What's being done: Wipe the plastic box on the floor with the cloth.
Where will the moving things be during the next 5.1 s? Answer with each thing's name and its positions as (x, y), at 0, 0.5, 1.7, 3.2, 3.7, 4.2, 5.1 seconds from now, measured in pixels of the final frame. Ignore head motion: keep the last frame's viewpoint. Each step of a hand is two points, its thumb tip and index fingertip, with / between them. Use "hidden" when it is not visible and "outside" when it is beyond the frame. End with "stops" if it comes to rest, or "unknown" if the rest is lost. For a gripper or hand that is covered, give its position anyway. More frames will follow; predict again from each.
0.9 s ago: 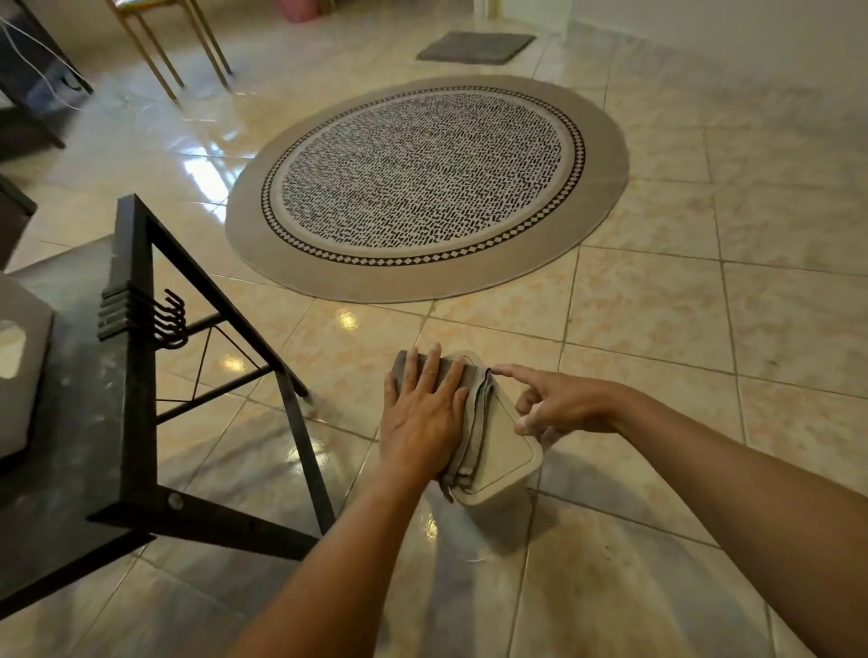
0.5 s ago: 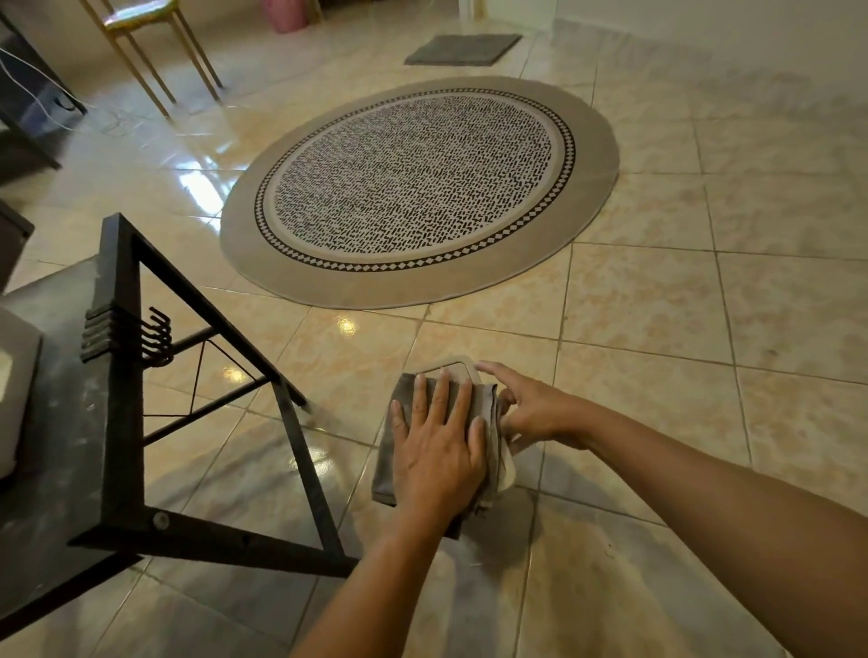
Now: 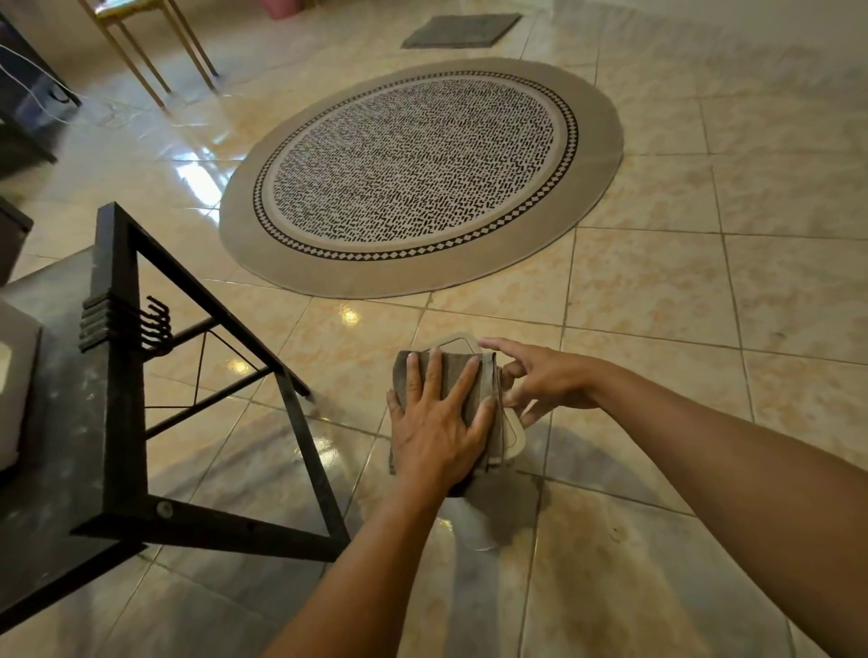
folded gray cloth: (445, 414) (447, 423) (438, 398) (439, 446) (446, 447) (440, 439) (434, 429)
left hand: (488, 399)/(467, 352) (467, 400)/(475, 356) (473, 368)/(445, 324) (482, 426)/(468, 377) (490, 431)/(476, 380) (475, 419)/(456, 373) (403, 409)/(399, 422)
right hand: (508, 402)/(476, 338) (511, 407)/(481, 341) (506, 410)/(472, 340) (502, 410)/(470, 344) (502, 412)/(470, 344) (498, 412)/(468, 343) (488, 397)/(471, 350)

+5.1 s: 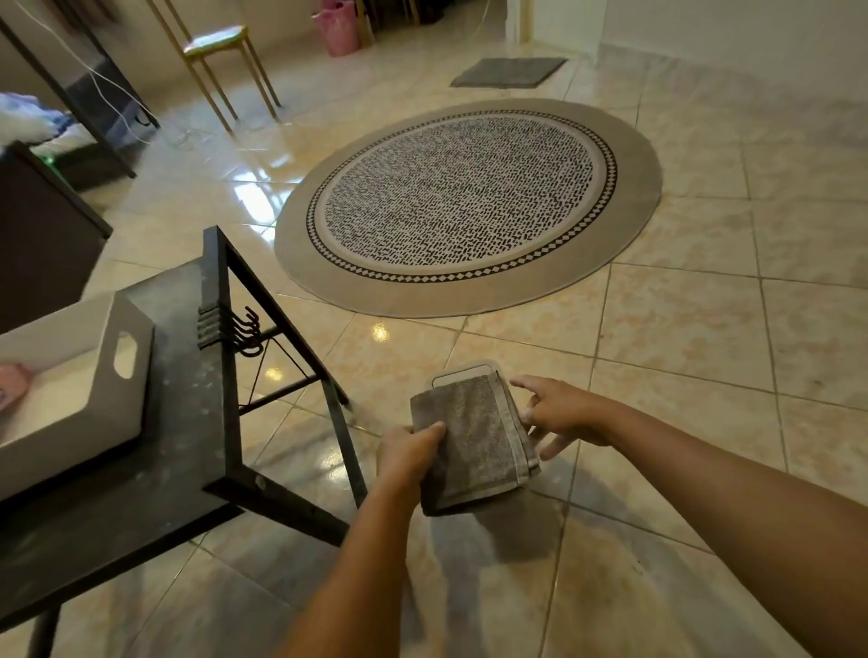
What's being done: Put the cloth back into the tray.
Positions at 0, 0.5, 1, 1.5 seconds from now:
folded gray cloth: (471, 444) (412, 343) outside (3, 377)
left hand: (444, 423)/(438, 434) (383, 267)/(377, 270) outside outside
right hand: (522, 418)/(508, 373) (389, 293)/(392, 299) outside (42, 340)/(23, 325)

